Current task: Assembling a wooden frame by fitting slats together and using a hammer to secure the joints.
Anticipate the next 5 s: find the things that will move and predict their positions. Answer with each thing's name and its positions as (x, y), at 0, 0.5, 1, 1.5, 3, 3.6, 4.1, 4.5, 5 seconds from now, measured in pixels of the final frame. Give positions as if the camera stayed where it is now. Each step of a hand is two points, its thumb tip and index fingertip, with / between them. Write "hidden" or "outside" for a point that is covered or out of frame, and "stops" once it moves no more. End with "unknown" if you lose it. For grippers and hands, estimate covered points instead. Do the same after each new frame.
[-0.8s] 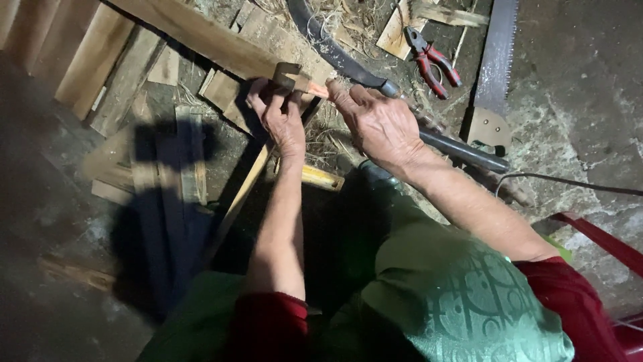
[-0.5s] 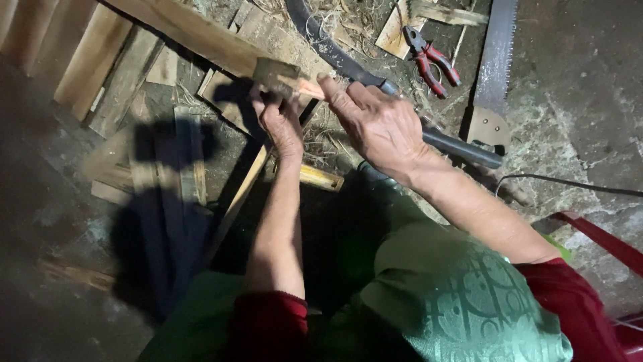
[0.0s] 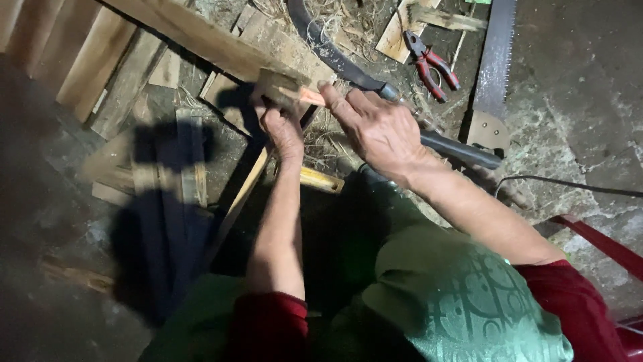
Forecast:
claw hammer with black grip: (382, 121) (348, 87) (345, 97) (346, 97) (383, 112) (388, 119) (389, 126) (390, 128) (392, 118)
left hand: (297, 93)/(291, 90) (293, 90)/(295, 90) (298, 90)/(296, 85) (296, 88)/(299, 89) (293, 92)/(288, 94) (305, 92)/(298, 98) stops
right hand: (339, 126)/(325, 84) (323, 71)/(330, 68) (309, 79)/(323, 72) (311, 82)/(320, 69) (334, 129)/(338, 72) (354, 116)/(328, 85) (356, 118)/(324, 80) (348, 121)/(332, 89) (355, 113)/(333, 82)

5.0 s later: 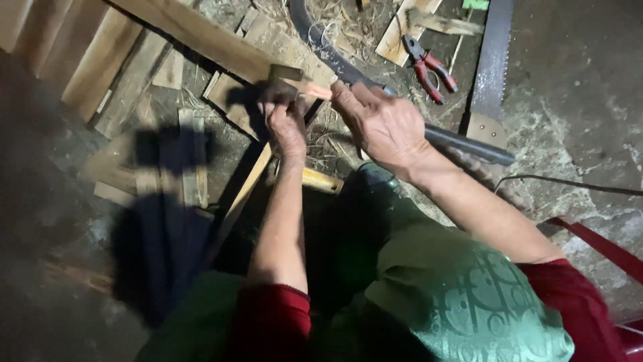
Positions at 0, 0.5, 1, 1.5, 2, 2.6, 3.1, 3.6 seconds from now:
claw hammer with black grip: (390, 119) (388, 115) (386, 120) (377, 116) (388, 120) (387, 121) (388, 112) (391, 112)
left hand: (301, 94)/(299, 100) (304, 93)/(300, 96) (300, 96)/(296, 99) (299, 98)/(292, 91) (293, 98)/(282, 97) (290, 97)/(283, 98) (287, 97)/(281, 97) (291, 98)/(288, 98)
right hand: (354, 114)/(332, 84) (362, 109)/(345, 77) (346, 114)/(336, 90) (351, 105)/(332, 80) (348, 114)/(332, 89) (350, 110)/(341, 90) (349, 107)/(335, 82) (356, 93)/(349, 67)

